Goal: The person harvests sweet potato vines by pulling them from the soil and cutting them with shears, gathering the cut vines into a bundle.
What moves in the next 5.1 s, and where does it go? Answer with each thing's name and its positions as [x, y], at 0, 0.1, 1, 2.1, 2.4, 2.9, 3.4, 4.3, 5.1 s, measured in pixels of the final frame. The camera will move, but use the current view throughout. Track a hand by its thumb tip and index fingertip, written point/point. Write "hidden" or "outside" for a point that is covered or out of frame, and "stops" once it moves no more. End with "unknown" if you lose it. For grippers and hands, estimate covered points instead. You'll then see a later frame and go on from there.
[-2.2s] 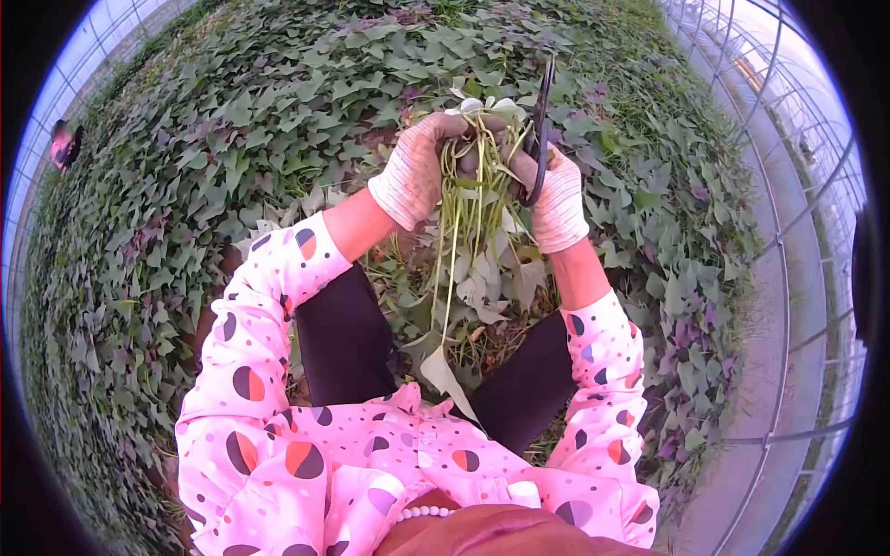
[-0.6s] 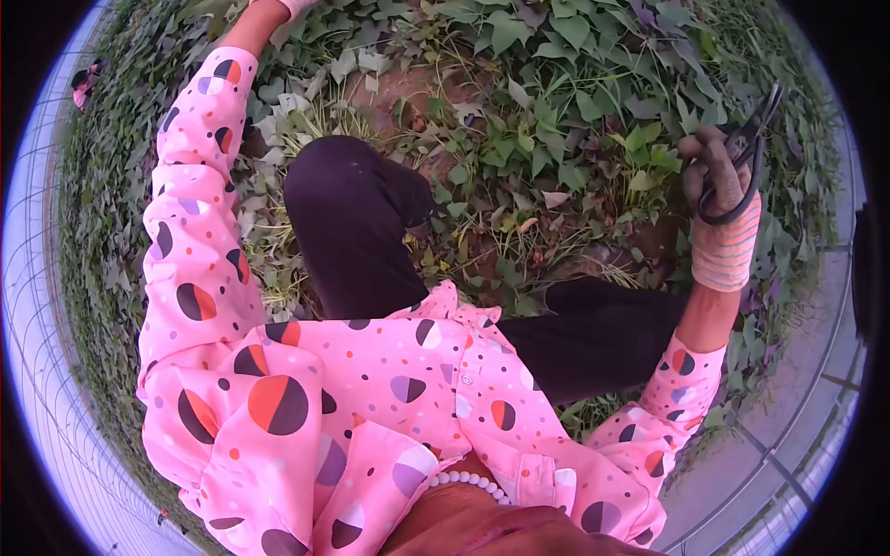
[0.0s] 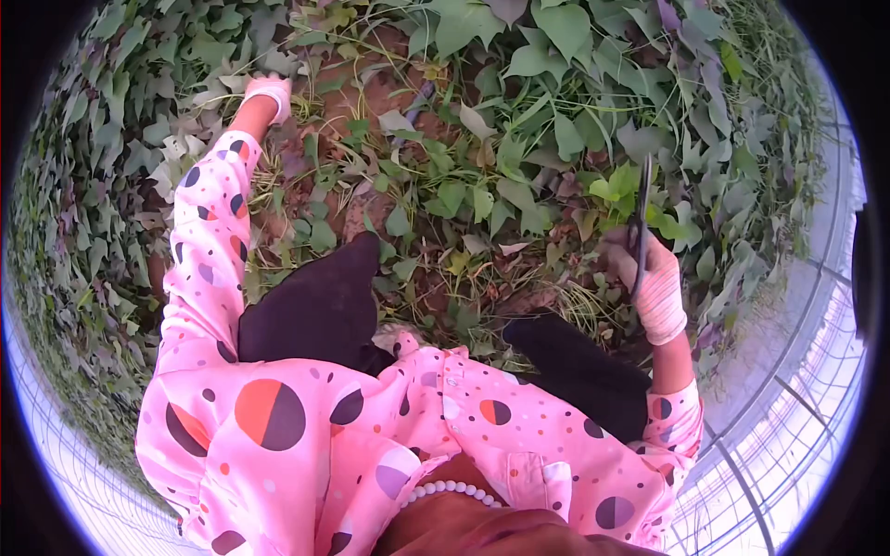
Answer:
black shears: [641, 222] [587, 185] [612, 228] [555, 268] [566, 265] [593, 281] [592, 276] [581, 268] [585, 248]
bundle of long-stemmed sweet potato vines: [261, 67] [245, 95] [245, 95] hidden hidden hidden hidden hidden hidden
bundle of leafy sweet potato vines: hidden hidden hidden hidden [580, 204] [572, 150] [555, 172] [551, 181] [593, 164]
left hand: [278, 106]/[279, 87] [309, 87]/[300, 81] [461, 183]/[470, 174] [547, 198]/[549, 191] [556, 222]/[554, 208] [584, 136]/[573, 122] [539, 215]/[542, 209] [521, 200]/[535, 200] [598, 201]/[599, 197]
right hand: [617, 244]/[612, 237] [574, 199]/[576, 186] [604, 220]/[604, 210] [555, 258]/[536, 274] [573, 258]/[545, 271] [598, 261]/[580, 273] [596, 270]/[576, 271] [584, 266]/[567, 263] [595, 243]/[563, 244]

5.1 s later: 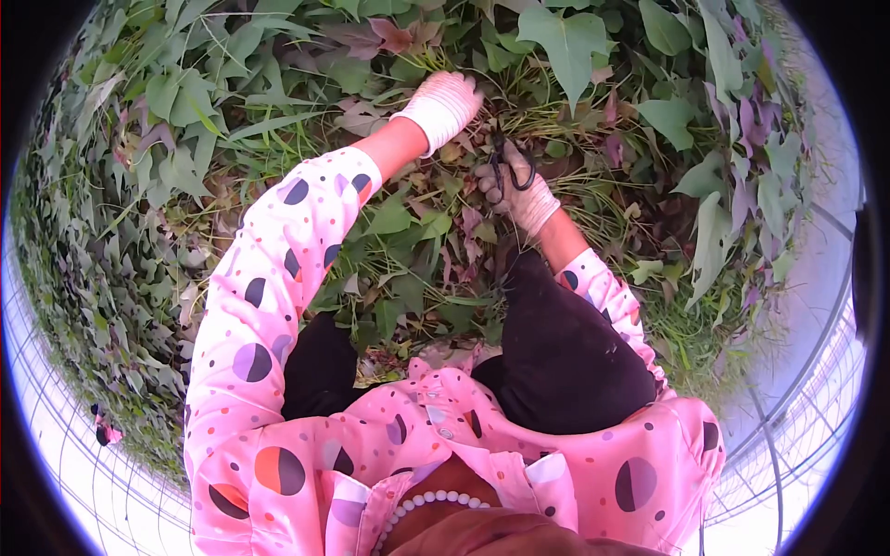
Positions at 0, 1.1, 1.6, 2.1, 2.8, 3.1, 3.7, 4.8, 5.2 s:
black shears: [506, 156] [450, 90] [566, 97] [512, 6] [626, 80] [626, 65] [615, 64] [582, 42] [617, 24]
bundle of leafy sweet potato vines: [417, 83] [219, 201] [326, 197] [493, 69] [572, 91] [570, 91] [569, 92] [529, 83] [543, 80]
left hand: [464, 104]/[464, 97] [169, 206]/[167, 203] [318, 183]/[329, 164] [515, 11]/[525, 16] [564, 35]/[553, 33] [564, 33]/[553, 30] [570, 41]/[548, 33] [501, 37]/[496, 42] [529, 20]/[508, 15]
right hand: [511, 140]/[480, 175] [436, 71]/[444, 96] [558, 114]/[559, 105] [503, 16]/[501, 26] [616, 78]/[605, 67] [624, 69]/[602, 49] [601, 58]/[601, 50] [562, 27]/[565, 54] outside/[601, 20]

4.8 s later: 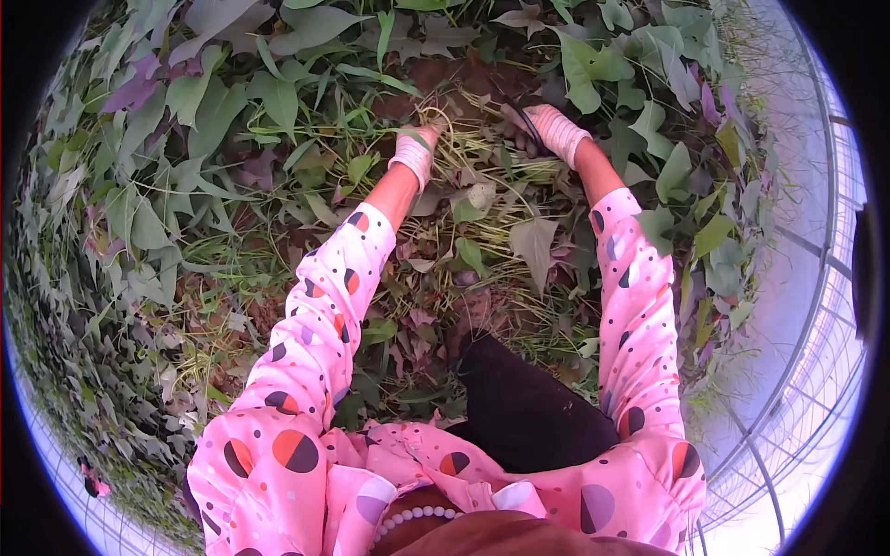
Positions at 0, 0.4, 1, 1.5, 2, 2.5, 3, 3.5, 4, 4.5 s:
black shears: [523, 121] [562, 92] [520, 100] [503, 100] [512, 113] [328, 452] outside outside outside outside
bundle of leafy sweet potato vines: [473, 167] [489, 157] [484, 138] [468, 140] [432, 161] [349, 518] [317, 553] outside [301, 546] outside
left hand: [442, 121]/[439, 124] [472, 95]/[451, 90] [471, 78]/[467, 59] [442, 96]/[428, 80] [405, 132]/[398, 119] [294, 494]/[267, 431] [219, 546]/[213, 524] outside [217, 509]/[210, 496] outside
right hand: [502, 109]/[506, 135] [552, 63]/[545, 88] [527, 105]/[524, 95] [503, 107]/[515, 102] [488, 145]/[493, 123] [362, 481]/[346, 439] outside outside/[313, 554] outside outside

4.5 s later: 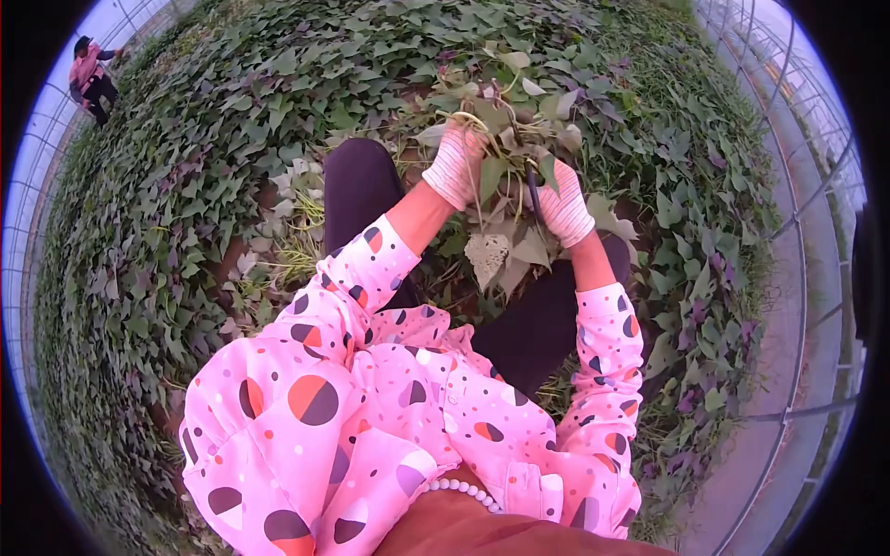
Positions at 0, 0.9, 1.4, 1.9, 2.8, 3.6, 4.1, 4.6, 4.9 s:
black shears: [533, 192] [616, 183] [658, 181] [528, 157] [568, 155] [507, 130] [510, 124] [506, 123] [523, 130]
bundle of leafy sweet potato vines: [503, 153] [376, 143] [348, 143] [414, 118] stops
bunch of sweet potato vines with pale leaves: hidden hidden hidden hidden [494, 117] [485, 106] [490, 104] [495, 106] [465, 83]

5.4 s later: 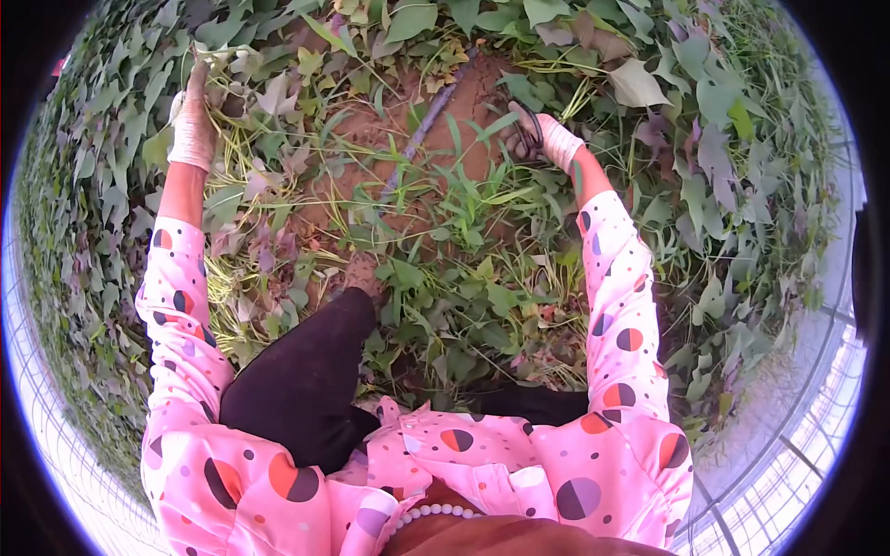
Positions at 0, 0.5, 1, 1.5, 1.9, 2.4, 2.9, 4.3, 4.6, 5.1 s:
black shears: [528, 128] [615, 241] [603, 179] [589, 132] [612, 159] [594, 141] [588, 166] [601, 406] [613, 364] [609, 361]
bunch of sweet potato vines with pale leaves: [236, 76] [283, 64] [480, 136] [508, 170] [536, 159] [546, 154] [552, 172] [485, 294] [506, 325] [507, 314]
left hand: [207, 71]/[223, 78] [257, 87]/[255, 52] [511, 118]/[503, 121] [546, 142]/[540, 145] [561, 145]/[542, 144] [563, 151]/[547, 153] [548, 203]/[542, 179] [477, 289]/[477, 262] [506, 340]/[506, 314] [503, 336]/[500, 311]
right hand: [514, 103]/[510, 134] [610, 243]/[610, 242] [597, 185]/[593, 175] [580, 114]/[577, 123] [600, 149]/[600, 168] [576, 122]/[587, 148] [576, 169]/[574, 172] [601, 403]/[601, 403] [616, 356]/[616, 355] [587, 335]/[595, 332]

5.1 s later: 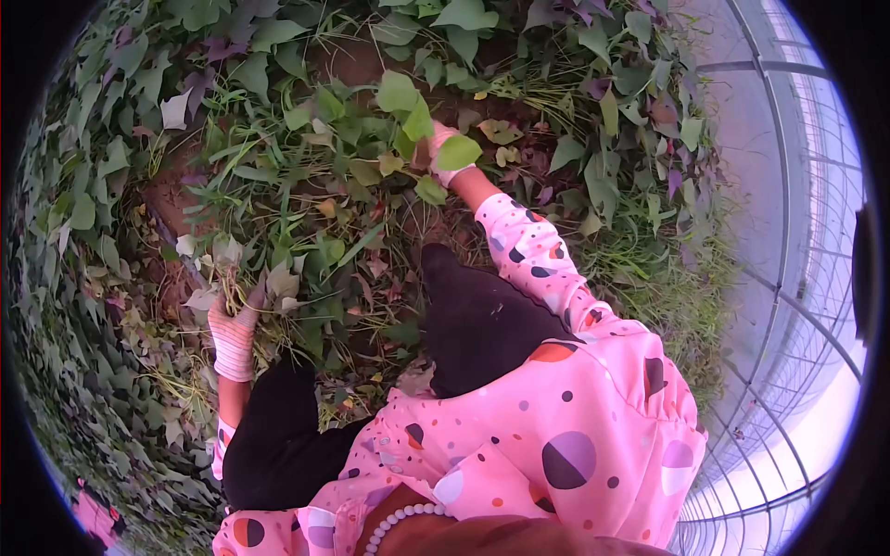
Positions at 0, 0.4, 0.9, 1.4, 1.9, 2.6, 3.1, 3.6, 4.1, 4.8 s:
black shears: [488, 118] [479, 121] [467, 125] [473, 123] [493, 87] [253, 193] [367, 162] [657, 210] outside outside
bunch of sweet potato vines with pale leaves: [243, 278] [249, 274] [257, 272] [257, 271] [258, 272] [241, 242] [211, 388] hidden outside [235, 555]
left hand: [258, 292]/[250, 278] [267, 291]/[259, 275] [279, 285]/[273, 273] [282, 284]/[273, 267] [282, 289]/[270, 266] [260, 257]/[258, 234] [156, 380]/[144, 335] unknown
right hand: [414, 144]/[421, 131] [469, 129]/[466, 128] [457, 130]/[470, 135] [468, 131]/[472, 125] [509, 98]/[508, 88] [267, 244]/[270, 216] [335, 210]/[320, 196] [585, 264]/[570, 214] outside outside

